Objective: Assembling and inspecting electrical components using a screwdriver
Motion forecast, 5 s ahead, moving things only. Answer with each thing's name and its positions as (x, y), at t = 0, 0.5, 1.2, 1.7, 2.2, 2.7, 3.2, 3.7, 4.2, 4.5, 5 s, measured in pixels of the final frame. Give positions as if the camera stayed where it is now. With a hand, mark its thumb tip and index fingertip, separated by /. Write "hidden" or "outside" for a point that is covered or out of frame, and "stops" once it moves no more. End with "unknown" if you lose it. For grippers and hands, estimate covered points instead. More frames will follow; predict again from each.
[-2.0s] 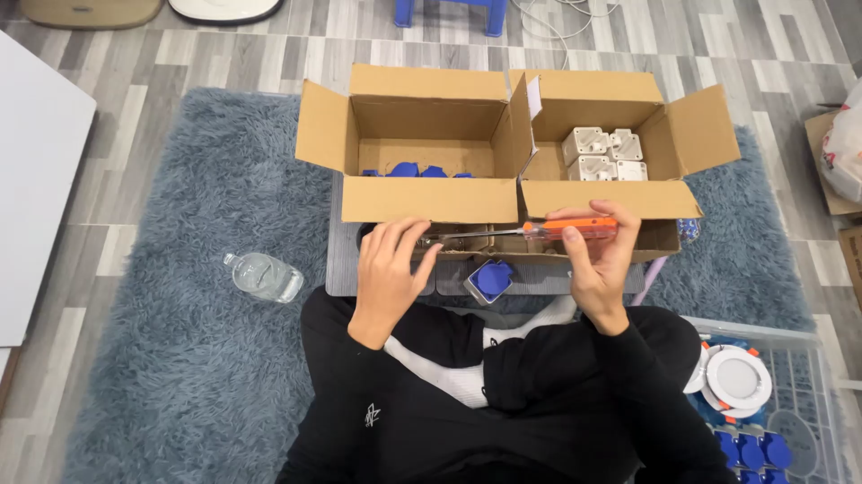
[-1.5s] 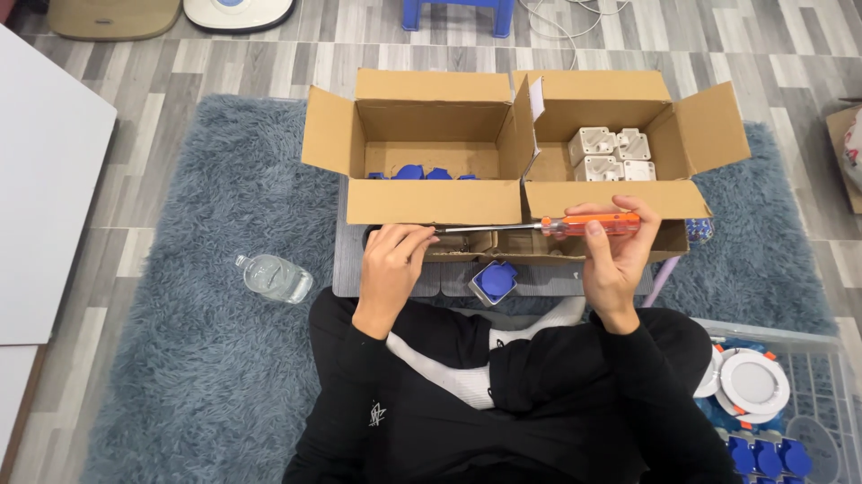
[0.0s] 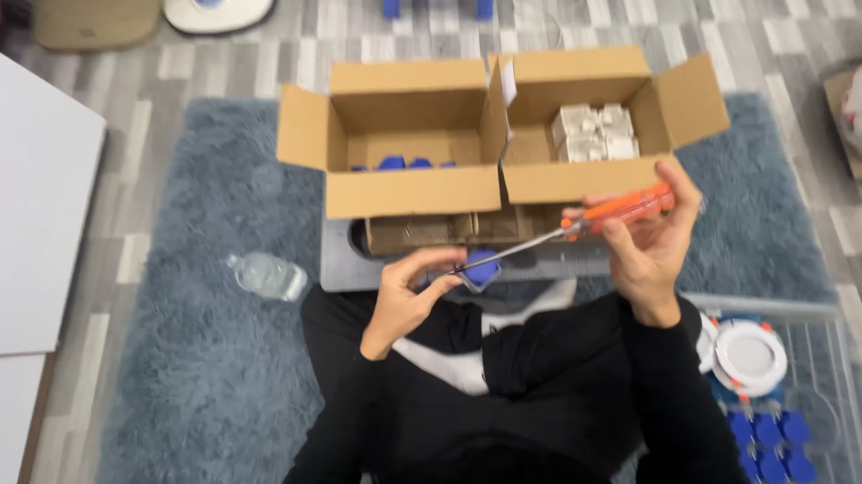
orange-handled screwdriver: (579, 226) (570, 211) (537, 214) (521, 216) (505, 208) (500, 218) (502, 217) (499, 217) (505, 221) (501, 213) (502, 224)
small metal screw: (451, 272) (499, 246) (491, 255) hidden hidden hidden hidden hidden hidden hidden hidden
left hand: (464, 279)/(462, 254) (498, 298)/(467, 263) (479, 296)/(485, 267) (476, 294)/(484, 266) (486, 288)/(480, 264) (484, 286)/(479, 268) (484, 285)/(481, 264) stops
right hand: (606, 221)/(664, 165) (581, 205)/(627, 159) (538, 214)/(562, 166) (526, 224)/(521, 174) (481, 208)/(490, 164) (495, 238)/(474, 185) (510, 225)/(474, 181) (465, 217)/(467, 170) (508, 236)/(475, 193) (473, 218)/(467, 173) (502, 239)/(475, 194)

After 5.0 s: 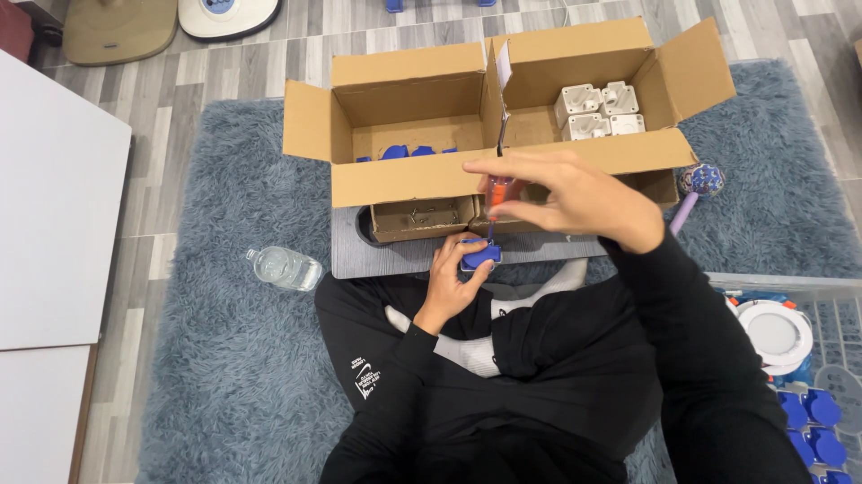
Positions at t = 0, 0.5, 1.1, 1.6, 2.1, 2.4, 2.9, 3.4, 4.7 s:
orange-handled screwdriver: (497, 198) (497, 190) (497, 192) (495, 190) (500, 204) (502, 200) (501, 210) (512, 213) (481, 210)
right hand: (498, 213)/(468, 170) (495, 201)/(465, 154) (475, 192)/(470, 154) (489, 206)/(467, 162) (510, 217)/(470, 184) (486, 210)/(477, 166) (507, 220)/(477, 182) (488, 207)/(494, 169) (485, 211)/(512, 191)

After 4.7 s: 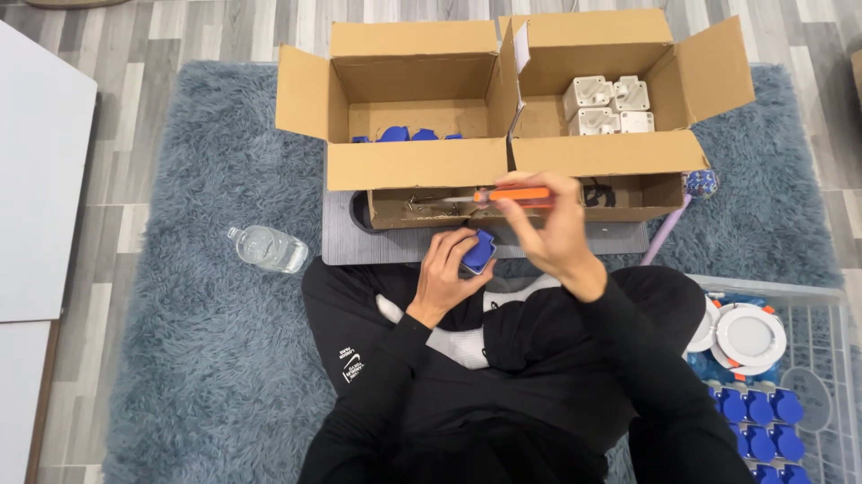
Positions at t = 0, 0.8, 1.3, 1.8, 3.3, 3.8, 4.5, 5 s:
orange-handled screwdriver: (492, 198) (510, 196) (540, 194) (546, 196) (569, 201) (568, 199) (530, 194) (530, 196)
small metal screw: hidden hidden (421, 192) (424, 201) (500, 239) (503, 235) hidden hidden
left hand: (493, 257)/(478, 236) (460, 221)/(437, 203) (425, 192)/(427, 183) (427, 202)/(430, 195) (492, 265)/(487, 234) stops
right hand: (495, 199)/(526, 180) (520, 193)/(550, 176) (574, 188)/(602, 178) (586, 187)/(614, 174) (580, 195)/(619, 146) (576, 199)/(615, 154) (517, 201)/(520, 153) (534, 204)/(512, 153)

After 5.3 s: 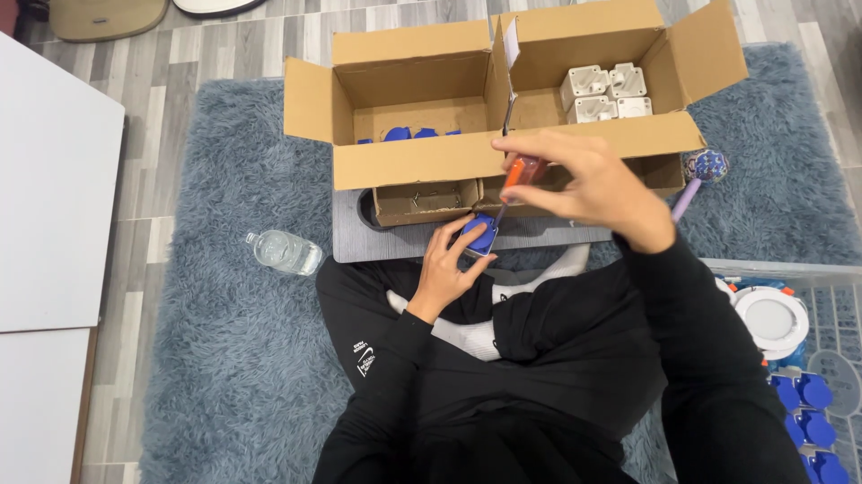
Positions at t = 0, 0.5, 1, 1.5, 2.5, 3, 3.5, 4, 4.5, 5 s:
orange-handled screwdriver: (517, 179) (511, 177) (514, 179) (511, 185) (529, 193) (493, 187) (485, 194) (498, 196) (535, 191) (547, 193)
left hand: (494, 255)/(486, 225) (493, 254)/(485, 224) (494, 254)/(485, 224) (493, 254)/(484, 223) (492, 255)/(483, 226) (494, 256)/(485, 227) (495, 258)/(484, 229) (444, 223)/(431, 198) (428, 203)/(426, 194) (426, 210)/(429, 196)
right hand: (510, 192)/(497, 145) (523, 189)/(490, 125) (486, 183)/(486, 133) (496, 196)/(485, 157) (505, 188)/(516, 144) (496, 187)/(514, 159) (484, 196)/(502, 171) (507, 193)/(525, 164) (565, 184)/(599, 159) (583, 184)/(619, 159)

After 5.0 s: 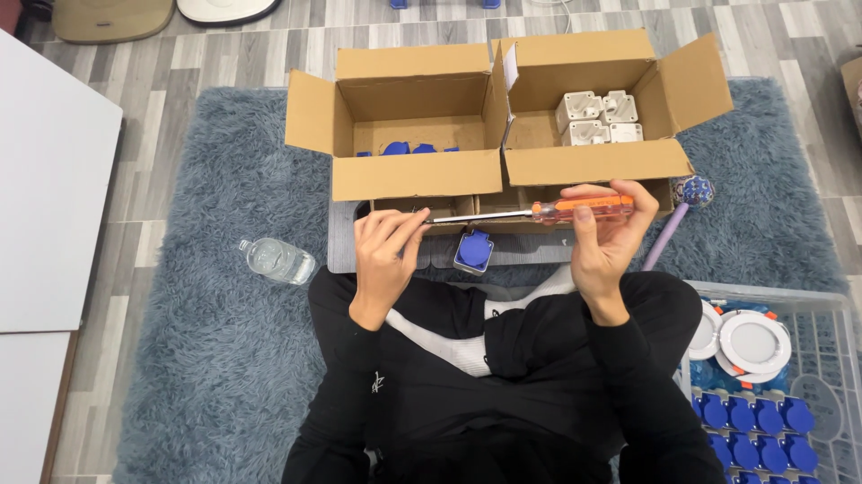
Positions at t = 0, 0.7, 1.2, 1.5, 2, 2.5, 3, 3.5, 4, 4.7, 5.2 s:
orange-handled screwdriver: (547, 211) (527, 241) (462, 279) (401, 267) (403, 232) (422, 220) (440, 218) (450, 227) (463, 233) (462, 245) (464, 249)
small metal screw: (428, 222) (449, 276) (442, 284) (437, 289) (450, 252) (461, 245) hidden hidden hidden hidden hidden
left hand: (427, 222)/(431, 209) (453, 282)/(450, 260) (456, 288)/(460, 261) (413, 277)/(381, 243) (407, 241)/(356, 205) (427, 229)/(387, 191) (448, 229)/(421, 188) (473, 235)/(454, 203) (484, 242)/(477, 203) (474, 248)/(476, 213) (483, 258)/(475, 219)
right hand: (581, 205)/(617, 182) (541, 236)/(570, 190) (449, 296)/(459, 250) (463, 271)/(473, 242) (462, 258)/(473, 252) stops

